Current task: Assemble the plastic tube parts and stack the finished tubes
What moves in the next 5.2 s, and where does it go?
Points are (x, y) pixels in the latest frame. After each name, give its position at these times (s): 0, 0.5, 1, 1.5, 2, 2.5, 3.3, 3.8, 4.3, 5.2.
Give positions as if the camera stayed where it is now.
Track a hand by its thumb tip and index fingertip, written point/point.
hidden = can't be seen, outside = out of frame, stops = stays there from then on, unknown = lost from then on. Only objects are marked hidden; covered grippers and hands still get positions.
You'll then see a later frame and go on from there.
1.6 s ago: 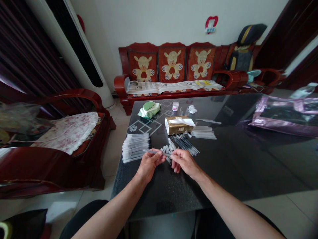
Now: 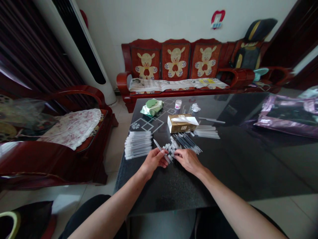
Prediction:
translucent plastic tube: (161, 151) (165, 154) (163, 154) (165, 155) (169, 149) (168, 149) (164, 153) (165, 154) (167, 153) (138, 148)
left hand: (167, 150)/(168, 153) (170, 154)/(171, 158) (168, 154)/(168, 155) (156, 145)/(155, 145) (154, 143)/(155, 142) (156, 144)/(157, 144) (158, 145)/(161, 149) (159, 146)/(162, 150) (160, 146)/(163, 149) (138, 149)/(140, 148)
right hand: (175, 155)/(175, 156) (175, 152)/(175, 154) (172, 153)/(173, 156) (172, 161)/(172, 164) (181, 154)/(179, 158) (180, 155)/(179, 157) (170, 158)/(170, 164) (172, 156)/(172, 164) (176, 154)/(176, 161) (178, 154)/(177, 157)

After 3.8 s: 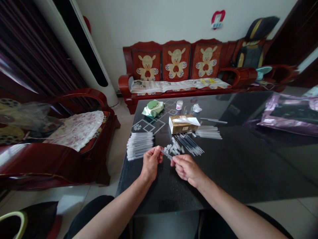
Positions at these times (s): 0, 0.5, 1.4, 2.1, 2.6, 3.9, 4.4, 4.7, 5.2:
translucent plastic tube: (167, 155) (168, 154) (140, 150) hidden hidden hidden hidden hidden hidden
left hand: (161, 147)/(164, 151) (162, 147)/(164, 150) (140, 150)/(142, 149) (141, 152)/(145, 150) (175, 173)/(180, 167) (174, 168)/(178, 166) stops
right hand: (174, 157)/(174, 165) (177, 155)/(177, 162) (180, 155)/(178, 158) (184, 150)/(182, 152) (205, 144)/(203, 145) (186, 137)/(184, 135) (183, 136)/(184, 138) (189, 143)/(188, 145) (192, 140)/(190, 140)

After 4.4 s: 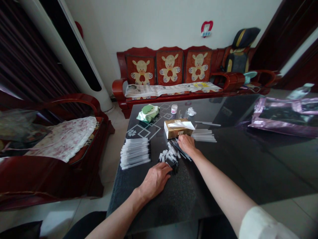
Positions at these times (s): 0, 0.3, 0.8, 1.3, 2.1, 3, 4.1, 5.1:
left hand: (170, 175)/(174, 172) (169, 175)/(174, 172) (170, 175)/(174, 173) (169, 174)/(174, 172) (170, 175)/(175, 173) (170, 175)/(174, 174) (171, 177)/(178, 173) (166, 169)/(172, 161)
right hand: (179, 140)/(180, 142) (185, 148)/(184, 149) (188, 145)/(186, 145) (187, 138)/(185, 137) (195, 143)/(194, 145) (180, 147)/(179, 148) (177, 155)/(173, 151) (184, 157)/(185, 158)

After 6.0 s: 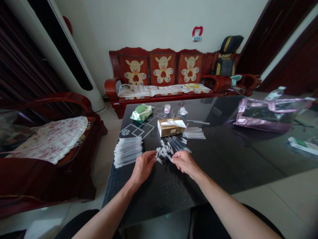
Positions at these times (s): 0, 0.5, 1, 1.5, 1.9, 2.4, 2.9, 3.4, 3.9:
right hand: (172, 159)/(173, 162) (172, 157)/(171, 160) (169, 161)/(168, 161) (176, 156)/(178, 158) (176, 154)/(178, 156) (174, 156)/(175, 158) (177, 158)/(178, 160) (176, 158)/(175, 160) (174, 155)/(174, 156)

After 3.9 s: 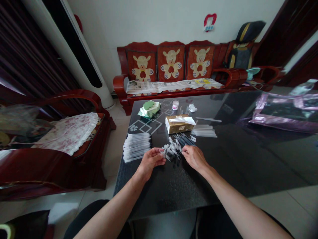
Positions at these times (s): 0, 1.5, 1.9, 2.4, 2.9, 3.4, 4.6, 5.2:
thin dark pen refill: hidden (187, 148) (185, 144) (186, 147) (185, 147) (163, 149) (160, 151) (162, 153)
translucent plastic tube: hidden hidden hidden hidden hidden hidden (203, 141) (207, 147)
left hand: (165, 154)/(164, 152) (166, 156)/(165, 152) (164, 154)/(164, 150) (160, 150)/(161, 149) (162, 157)/(162, 155) (166, 152)/(165, 152) stops
right hand: (182, 153)/(182, 154) (190, 148)/(190, 150) (189, 147)/(190, 149) (193, 149)/(194, 151) (191, 149)/(191, 151) (175, 155)/(176, 158) (207, 140)/(203, 136) (211, 147)/(208, 148)

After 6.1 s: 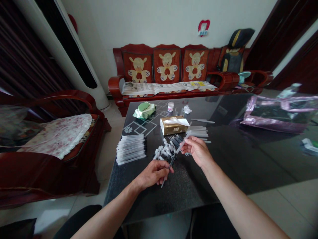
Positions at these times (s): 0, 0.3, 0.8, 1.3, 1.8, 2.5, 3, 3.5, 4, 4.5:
thin dark pen refill: (168, 170) (167, 170) (164, 161) hidden hidden hidden hidden hidden hidden hidden
translucent plastic tube: (184, 142) (186, 141) (172, 149) (163, 160) (165, 168) (153, 153) (154, 153) (155, 153) stops
left hand: (170, 171)/(174, 173) (170, 170)/(174, 173) (164, 157)/(166, 156) (154, 152)/(161, 153) (160, 155)/(161, 158) (148, 149)/(150, 148) (149, 149)/(150, 149) (151, 150)/(151, 150) stops
right hand: (185, 140)/(186, 141) (187, 139)/(187, 141) (174, 147)/(174, 148) (165, 155)/(164, 157) (165, 162)/(166, 167) (176, 154)/(176, 157) (181, 153)/(180, 155) (175, 156)/(176, 157) (173, 157)/(172, 154) (173, 155)/(172, 153)

